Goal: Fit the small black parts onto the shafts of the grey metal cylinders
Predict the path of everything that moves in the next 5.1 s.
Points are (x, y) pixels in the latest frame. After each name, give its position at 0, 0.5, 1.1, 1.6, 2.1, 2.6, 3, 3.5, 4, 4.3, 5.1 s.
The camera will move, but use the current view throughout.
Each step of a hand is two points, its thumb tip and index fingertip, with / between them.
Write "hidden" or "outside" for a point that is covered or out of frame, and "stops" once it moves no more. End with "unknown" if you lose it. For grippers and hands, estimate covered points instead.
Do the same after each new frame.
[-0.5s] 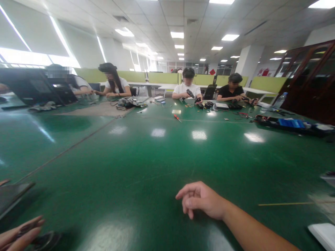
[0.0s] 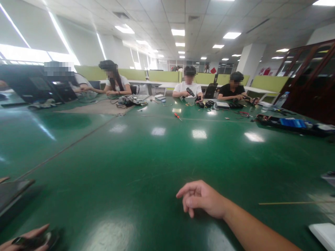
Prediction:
grey metal cylinder with shaft: hidden (119, 181) (176, 181) (178, 184) stops
right hand: (185, 206)/(178, 199) (185, 203)/(179, 197) (190, 190)/(187, 173) (188, 191)/(184, 184) (187, 191)/(184, 187) (187, 192)/(185, 189) (186, 191)/(185, 189) stops

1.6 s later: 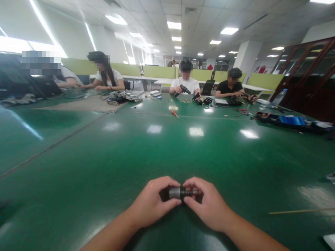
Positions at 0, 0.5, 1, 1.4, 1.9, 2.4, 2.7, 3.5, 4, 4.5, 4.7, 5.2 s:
right hand: (188, 200)/(183, 192) (187, 201)/(183, 196) (187, 201)/(185, 198) (186, 201)/(185, 198) (187, 199)/(187, 198) stops

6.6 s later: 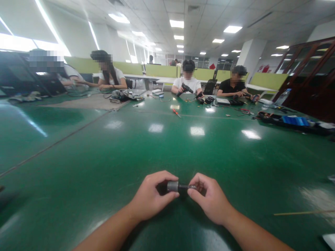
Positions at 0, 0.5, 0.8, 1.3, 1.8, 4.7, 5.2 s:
grey metal cylinder with shaft: (174, 186) (173, 185) (173, 184) (172, 184) (170, 179) hidden hidden
left hand: (178, 193)/(179, 183) (177, 191)/(178, 182) (177, 191)/(177, 180) (176, 190)/(176, 180) (174, 184)/(173, 175) unknown
right hand: (189, 191)/(191, 192) (191, 189)/(192, 190) (190, 188)/(193, 189) (191, 187)/(194, 190) (194, 181)/(196, 186) (192, 209)/(180, 203) (193, 210)/(181, 203)

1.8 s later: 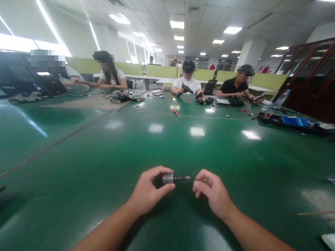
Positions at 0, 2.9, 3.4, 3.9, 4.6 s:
right hand: (193, 181)/(196, 186) (192, 208)/(180, 203) (192, 210)/(181, 203) (192, 208)/(180, 202) (186, 196)/(184, 179)

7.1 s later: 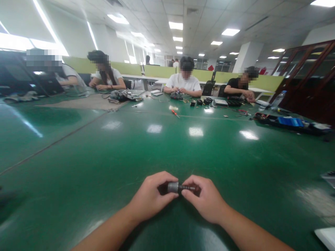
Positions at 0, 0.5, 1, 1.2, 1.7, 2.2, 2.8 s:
right hand: (184, 192)/(183, 192) (185, 192)/(183, 192) (186, 191)/(184, 190) (186, 191)/(184, 190) (186, 189)/(185, 190) (187, 188)/(186, 188) (188, 187)/(188, 187)

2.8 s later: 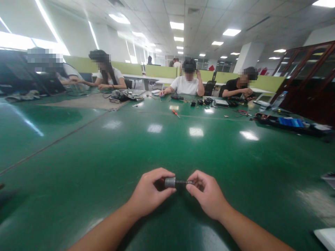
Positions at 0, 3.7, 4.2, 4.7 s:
grey metal cylinder with shaft: hidden outside outside (106, 200)
right hand: (188, 186)/(188, 186) (191, 196)/(184, 188) (190, 197)/(184, 189) (185, 200)/(181, 189)

